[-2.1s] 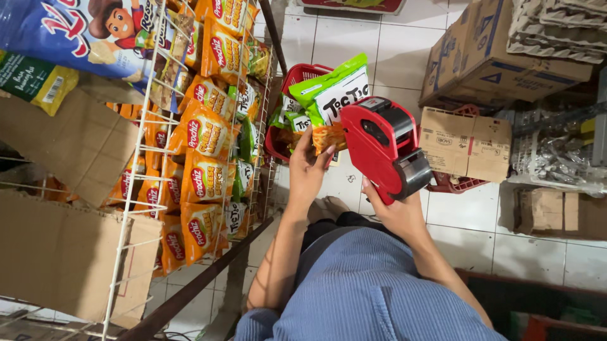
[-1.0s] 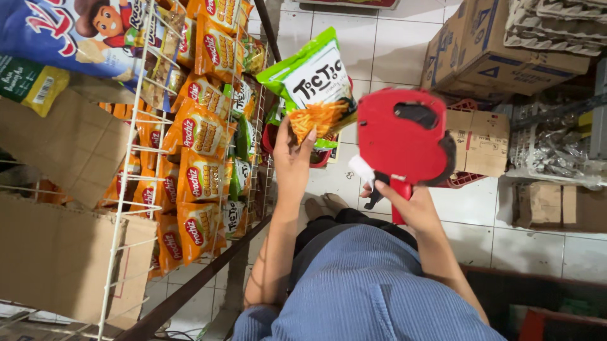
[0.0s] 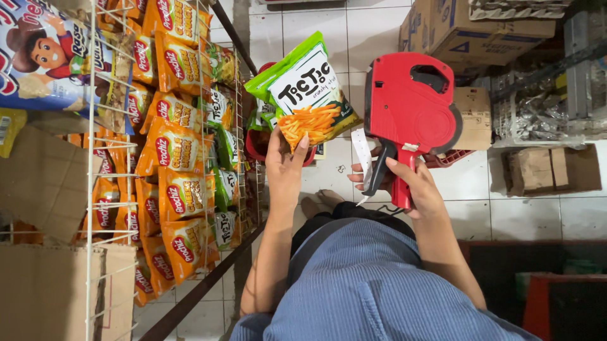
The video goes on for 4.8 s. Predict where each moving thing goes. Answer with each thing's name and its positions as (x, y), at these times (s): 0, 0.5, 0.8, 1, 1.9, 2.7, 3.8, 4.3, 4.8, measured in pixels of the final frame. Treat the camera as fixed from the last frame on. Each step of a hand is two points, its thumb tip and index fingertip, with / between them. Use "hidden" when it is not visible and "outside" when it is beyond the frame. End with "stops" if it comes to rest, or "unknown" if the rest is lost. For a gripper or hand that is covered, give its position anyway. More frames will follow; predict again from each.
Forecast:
red price label gun: (411, 109) (405, 105) (405, 103) (408, 104) (407, 108) (399, 110) (438, 96) (435, 118) (378, 134)
green TicTic snack bag: (305, 93) (297, 95) (299, 95) (303, 96) (311, 99) (307, 104) (331, 101) (327, 95) (323, 85)
left hand: (304, 139)/(289, 118) (300, 142)/(286, 121) (300, 143)/(288, 122) (302, 142)/(290, 123) (312, 142)/(297, 122) (309, 146)/(296, 128) (325, 146)/(312, 121) (322, 141)/(305, 115) (324, 139)/(304, 112)
right hand: (392, 160)/(375, 147) (394, 151)/(374, 141) (397, 151)/(373, 149) (400, 150)/(376, 147) (404, 152)/(373, 147) (402, 140)/(367, 138) (405, 153)/(394, 131) (396, 166)/(393, 156) (367, 180)/(369, 173)

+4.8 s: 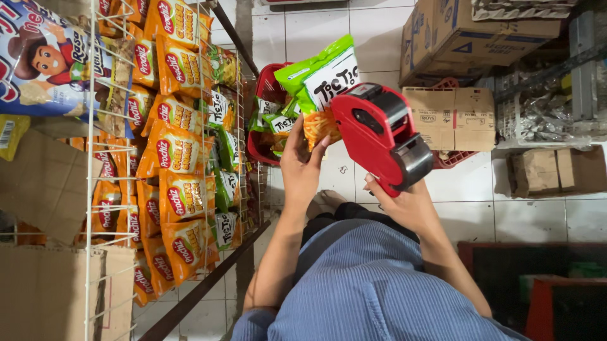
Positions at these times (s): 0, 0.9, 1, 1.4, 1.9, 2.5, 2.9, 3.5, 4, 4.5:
red price label gun: (379, 135) (457, 75) (451, 72) (411, 99) (370, 47) (312, 38) outside outside outside outside
green TicTic snack bag: (324, 87) (346, 107) (348, 113) (349, 141) (308, 104) (278, 107) stops
green TicTic snack bag: (11, 134) (11, 134) (11, 134) (11, 134) (11, 134) (11, 134) (11, 134) outside outside (208, 130)
left hand: (325, 140)/(305, 114) (331, 153)/(317, 125) (335, 155)/(320, 129) (350, 146)/(332, 134) (300, 154)/(268, 142) (261, 148)/(231, 126) (12, 61)/outside outside outside (129, 100)/(139, 86)
right hand: (369, 181)/(371, 174) (385, 146)/(405, 115) (382, 143)/(399, 114) (375, 162)/(386, 141) (349, 91)/(350, 92) (302, 110)/(298, 91) (169, 69)/(149, 33) outside outside (264, 60)/(257, 44)

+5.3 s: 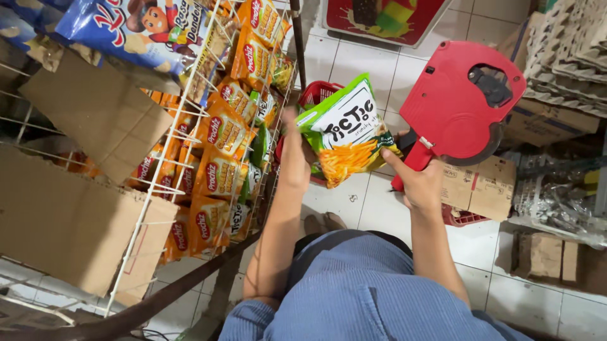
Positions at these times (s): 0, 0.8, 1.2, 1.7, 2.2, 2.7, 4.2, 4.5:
red price label gun: (460, 104) (472, 147) (408, 172) (399, 172) (393, 175) (486, 137) (396, 80) outside
green TicTic snack bag: (346, 131) (366, 136) (364, 126) (364, 122) (354, 110) (376, 139) (319, 133) (327, 148)
left hand: (282, 119)/(317, 114) (356, 161)/(343, 137) (360, 158)/(342, 131) (362, 157)/(340, 128) (350, 143)/(327, 119) (363, 163)/(347, 132) (295, 146)/(285, 125) (169, 79)/(140, 48)
right hand: (384, 155)/(401, 137) (409, 174)/(427, 162) (382, 204)/(387, 199) (376, 204)/(381, 195) (373, 207)/(377, 197) (405, 177)/(430, 160) (362, 134)/(365, 125) (295, 64)/(294, 33)

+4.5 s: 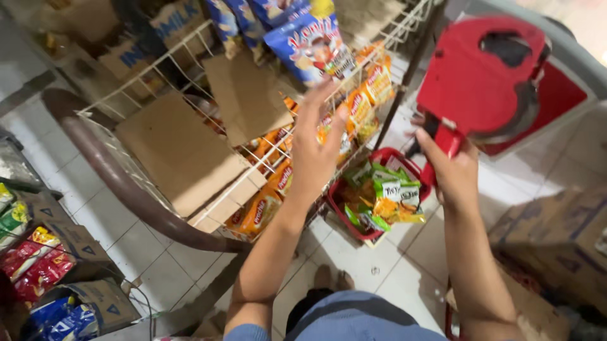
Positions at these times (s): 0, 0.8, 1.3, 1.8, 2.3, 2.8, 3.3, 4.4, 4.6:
red price label gun: (482, 81) outside (519, 147) (515, 189) (449, 204) (445, 199) (445, 202) (507, 226) (483, 220)
blue Kenji snack bag: (311, 47) (338, 21) (417, 160) (417, 164) (420, 149) (414, 143) (417, 141) (442, 153) (445, 152)
left hand: (343, 112)/(336, 88) (323, 71)/(279, 23) (392, 163)/(385, 140) (400, 177)/(394, 167) (411, 176)/(401, 164) (404, 171)/(395, 159) (407, 173)/(399, 159) (427, 176)/(414, 161) (433, 178)/(419, 162)
right hand: (422, 136)/(429, 115) (389, 25)/(391, 15) (437, 193)/(471, 166) (467, 213)/(480, 207) (426, 231)/(428, 224) (420, 225)/(426, 216) (416, 226)/(423, 218) (458, 240)/(460, 239) (446, 239)/(450, 234)

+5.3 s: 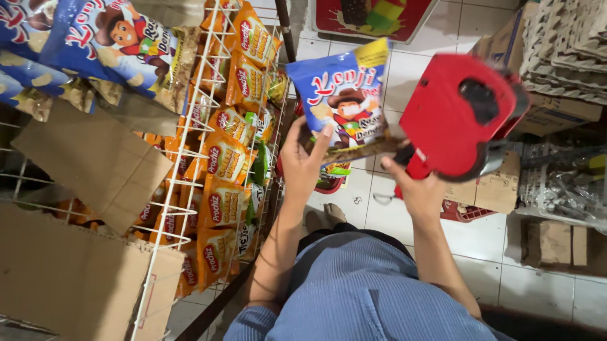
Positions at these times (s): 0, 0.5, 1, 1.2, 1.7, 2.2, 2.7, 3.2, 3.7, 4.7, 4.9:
red price label gun: (460, 116) (455, 125) (440, 113) (406, 110) (434, 115) (442, 111) (416, 72) outside outside (470, 76) (493, 97)
blue Kenji snack bag: (343, 104) (365, 124) (359, 129) (324, 131) (315, 112) (326, 90) hidden hidden hidden hidden hidden
blue Kenji snack bag: (121, 45) (121, 45) (121, 45) (121, 45) (121, 45) (121, 45) (121, 45) (121, 45) outside (375, 128) (391, 138)
left hand: (327, 130)/(320, 117) (367, 134)/(342, 122) (336, 154)/(327, 132) (322, 158)/(309, 140) (306, 135)/(298, 114) (315, 145)/(311, 121) (291, 138)/(275, 108) (153, 30)/outside (124, 34)/(48, 25) (366, 135)/(351, 107) (376, 149)/(364, 128)
right hand: (386, 161)/(404, 151) (382, 168)/(399, 151) (384, 153)/(398, 144) (373, 152)/(385, 138) (394, 154)/(398, 149) (398, 149)/(403, 144) (369, 121)/(374, 113) outside outside (392, 136)/(418, 103) (408, 143)/(440, 116)

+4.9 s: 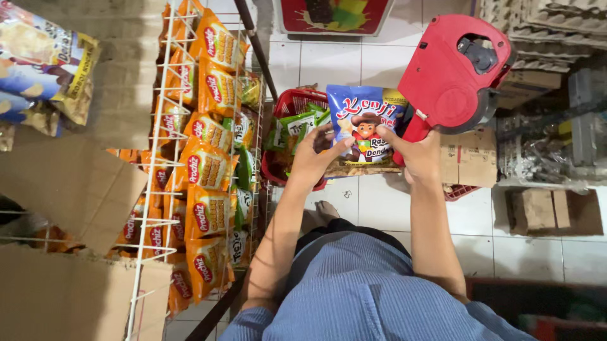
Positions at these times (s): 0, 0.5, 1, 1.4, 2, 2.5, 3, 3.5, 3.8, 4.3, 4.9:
red price label gun: (455, 74) (379, 146) (373, 147) (371, 141) (377, 148) (376, 138) (463, 101) (451, 96) (449, 102) (457, 87) (443, 83)
blue Kenji snack bag: (364, 129) (340, 104) (326, 103) (318, 99) (305, 99) (313, 97) (327, 109) (343, 115) (342, 114) (345, 113) (352, 115)
left hand: (350, 141)/(338, 122) (337, 128)/(320, 115) (326, 131)/(315, 121) (326, 129)/(310, 119) (304, 125)/(288, 114) (317, 126)/(299, 117) (326, 133)/(311, 124) (343, 142)/(322, 126) (341, 138)/(319, 126) (352, 143)/(322, 127) (356, 148)/(328, 130)
right hand: (380, 131)/(407, 100) (362, 183)/(365, 177) (358, 184)/(359, 181) (354, 177)/(358, 169) (363, 187)/(364, 179) (358, 177)/(361, 169) (376, 150)/(395, 132) (378, 141)/(397, 127) (376, 144)/(393, 133) (375, 134)/(393, 122) (371, 131)/(390, 120)

